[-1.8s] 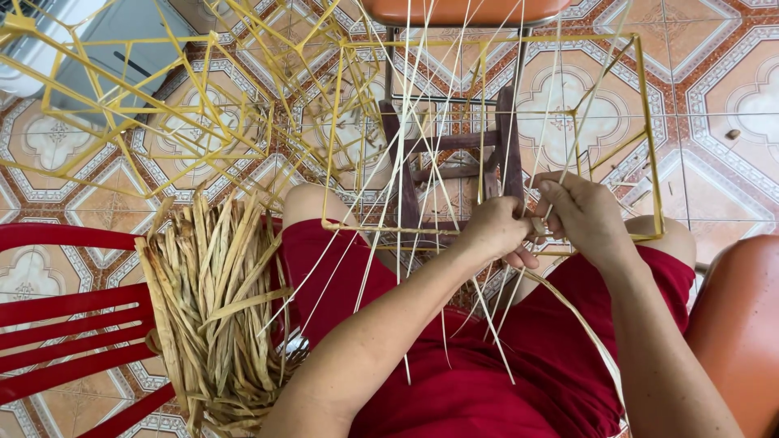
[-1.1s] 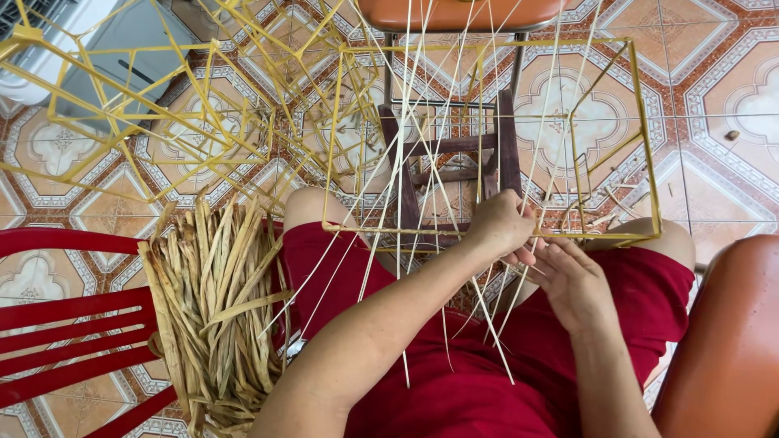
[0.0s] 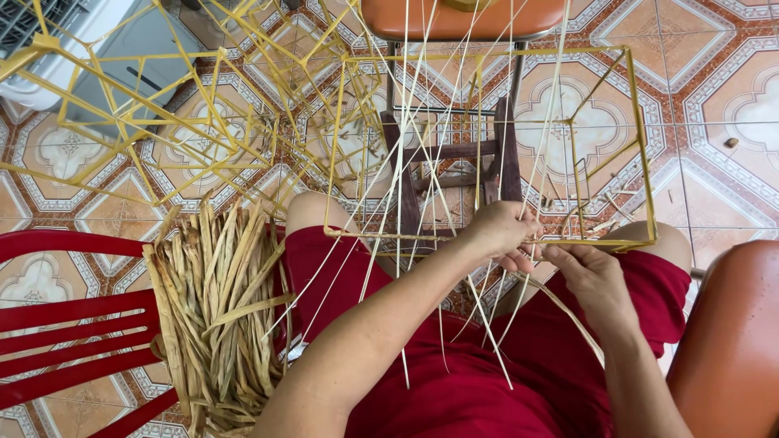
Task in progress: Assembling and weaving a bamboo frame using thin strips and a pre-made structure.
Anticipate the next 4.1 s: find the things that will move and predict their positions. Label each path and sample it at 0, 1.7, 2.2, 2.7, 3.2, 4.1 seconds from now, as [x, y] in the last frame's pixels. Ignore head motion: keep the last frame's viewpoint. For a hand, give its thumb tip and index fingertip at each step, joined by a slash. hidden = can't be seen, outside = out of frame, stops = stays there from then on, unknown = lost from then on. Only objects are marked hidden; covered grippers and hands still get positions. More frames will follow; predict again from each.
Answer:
long flat dried fiber strip: [567, 314] [666, 315] [711, 287] [746, 265] [593, 332] [627, 263]
left hand: [535, 228]/[533, 234] [534, 239]/[539, 236] [536, 244]/[538, 240] [532, 239]/[538, 235] [530, 243]/[538, 240] [523, 248]/[536, 234]

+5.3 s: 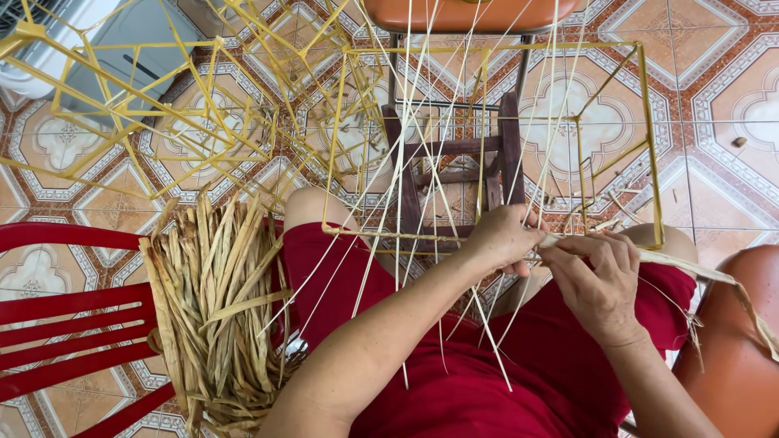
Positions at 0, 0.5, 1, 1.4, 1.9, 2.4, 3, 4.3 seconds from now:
long flat dried fiber strip: [669, 260] [676, 258] [733, 260] [680, 194] [674, 178] [678, 197] [634, 308] [666, 329]
pair of thin bamboo sticks: [549, 158] [553, 156] [553, 156] [554, 154] [557, 154] [574, 158] [553, 160] [542, 158]
left hand: [542, 234]/[540, 235] [544, 234]/[539, 237] [549, 230]/[541, 227] [549, 229]/[536, 222] [550, 231]/[532, 219] [549, 223]/[542, 239] [535, 222]/[535, 209] [543, 233]/[541, 236]
right hand: [549, 256]/[550, 249] [559, 222]/[559, 217] [583, 227]/[581, 216] [587, 186]/[588, 178] [552, 243]/[556, 212] [563, 280]/[558, 281] [636, 336]/[634, 314] unknown

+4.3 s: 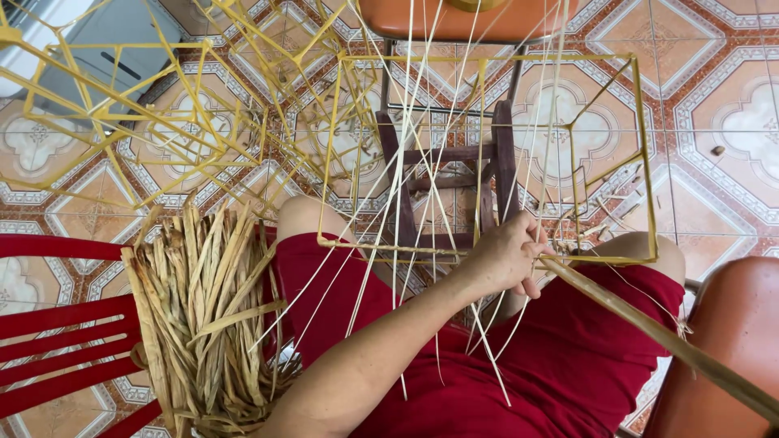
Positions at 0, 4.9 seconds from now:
long flat dried fiber strip: [663, 337] [576, 127]
pair of thin bamboo sticks: [540, 164] [509, 160]

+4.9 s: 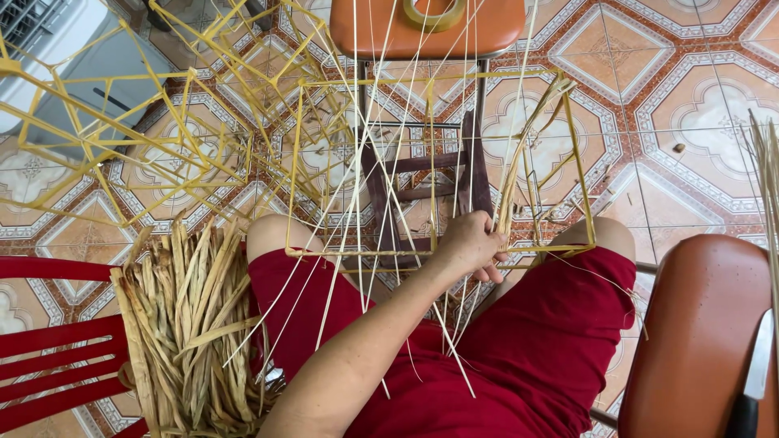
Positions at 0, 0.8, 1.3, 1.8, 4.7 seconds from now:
long flat dried fiber strip: [526, 136] [523, 137] [516, 137] [518, 137] [568, 118]
pair of thin bamboo sticks: hidden hidden [523, 174] [494, 163] [490, 166]
left hand: [501, 234]/[494, 239] [502, 232]/[495, 236] [495, 231]/[495, 221] [496, 231]/[492, 230] [516, 240]/[506, 238]

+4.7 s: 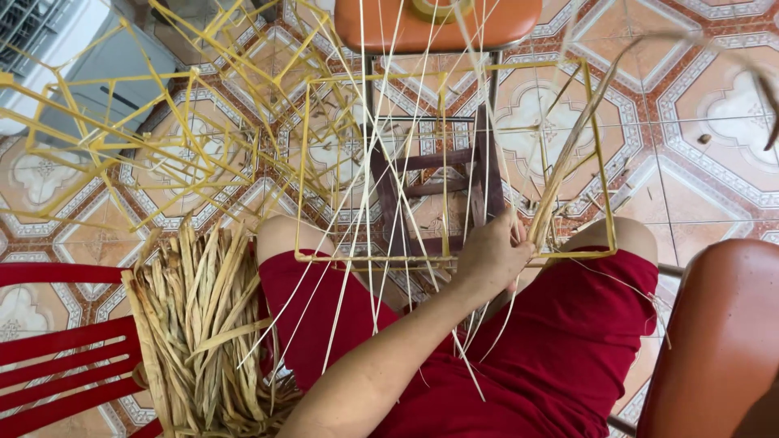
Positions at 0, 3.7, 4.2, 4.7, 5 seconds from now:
long flat dried fiber strip: [587, 112] [555, 135] [552, 135] [552, 136] [560, 145]
pair of thin bamboo sticks: [472, 170] [487, 163] [486, 163] [485, 161] [490, 168]
pair of thin bamboo sticks: [503, 164] [527, 167] [526, 167] [526, 166] [548, 162]
left hand: [530, 242]/[519, 240] [536, 237]/[523, 240] [536, 236]/[522, 242] [536, 234]/[524, 239] [612, 258]/[610, 215]

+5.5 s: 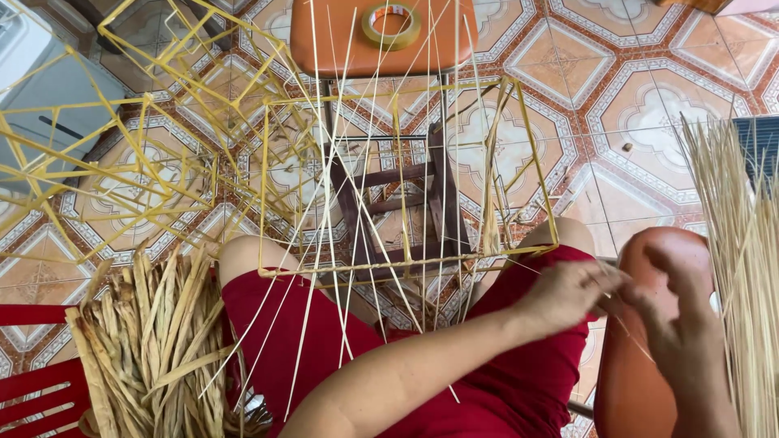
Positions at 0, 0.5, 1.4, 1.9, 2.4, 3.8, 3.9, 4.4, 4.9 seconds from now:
pair of thin bamboo sticks: [489, 176] [489, 176] [489, 176] [489, 176] [489, 176] [458, 175] stops
pair of thin bamboo sticks: [612, 307] [498, 188] [514, 253] [569, 260] [534, 250] [508, 224] [506, 222] [496, 222] [496, 228]
left hand: [620, 276]/[630, 290] [490, 147]/[507, 146] [525, 213]/[531, 206] [526, 260]/[529, 254] [522, 295]/[519, 299] [487, 236]/[486, 238] [488, 235]/[487, 238] [485, 235]/[480, 233] [483, 236]/[491, 241]
right hand: [634, 287]/[644, 259] [719, 382]/[707, 372] [518, 290]/[498, 287] [571, 249]/[559, 249] [534, 260]/[523, 255] [514, 211]/[514, 214] [513, 210]/[513, 212] [513, 216]/[510, 212] [485, 246]/[490, 214]

